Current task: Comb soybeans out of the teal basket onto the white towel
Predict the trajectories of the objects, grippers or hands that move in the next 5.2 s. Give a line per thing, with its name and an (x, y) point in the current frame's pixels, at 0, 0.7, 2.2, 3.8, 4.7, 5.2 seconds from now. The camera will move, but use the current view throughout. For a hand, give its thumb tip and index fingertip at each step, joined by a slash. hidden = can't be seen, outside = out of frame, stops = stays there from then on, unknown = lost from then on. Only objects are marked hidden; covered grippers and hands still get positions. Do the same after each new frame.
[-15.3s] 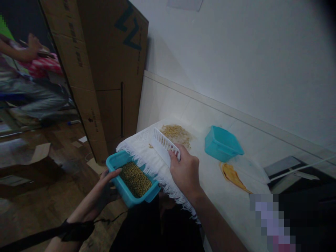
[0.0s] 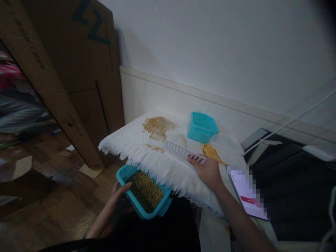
teal basket of beans: (145, 193) (143, 191) (141, 188) hidden (138, 186) (135, 185)
white slotted plastic comb scraper: (184, 154) (181, 152) (177, 159) (177, 151) (171, 152) (169, 146)
right hand: (186, 156)/(186, 160) (183, 157)/(182, 159) (178, 162)/(178, 165) (179, 156)/(179, 160) (174, 157)/(173, 160) (171, 151)/(171, 156)

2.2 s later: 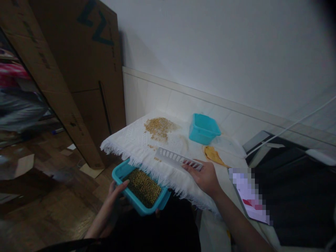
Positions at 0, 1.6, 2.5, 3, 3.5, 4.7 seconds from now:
teal basket of beans: (142, 189) hidden (139, 187) (136, 185) (136, 186) (133, 184)
white slotted plastic comb scraper: (178, 160) (178, 152) (172, 153) (171, 146) (168, 147) (164, 143)
right hand: (180, 163)/(180, 166) (181, 157)/(180, 161) (175, 158)/(174, 161) (173, 152)/(173, 157) (170, 152)/(170, 155) (165, 150)/(166, 153)

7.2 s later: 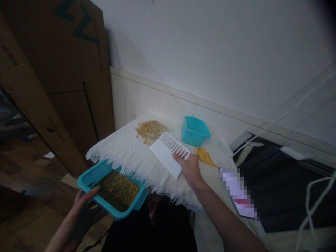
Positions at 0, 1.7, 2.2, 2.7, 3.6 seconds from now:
teal basket of beans: hidden (116, 192) (117, 193) (120, 194) (126, 196)
white slotted plastic comb scraper: (170, 153) (167, 144) (164, 141) (170, 147) (178, 154)
right hand: (172, 153)/(173, 154) (168, 147)/(168, 150) (165, 145)/(167, 148) (172, 149)/(173, 150) (180, 157)/(180, 158)

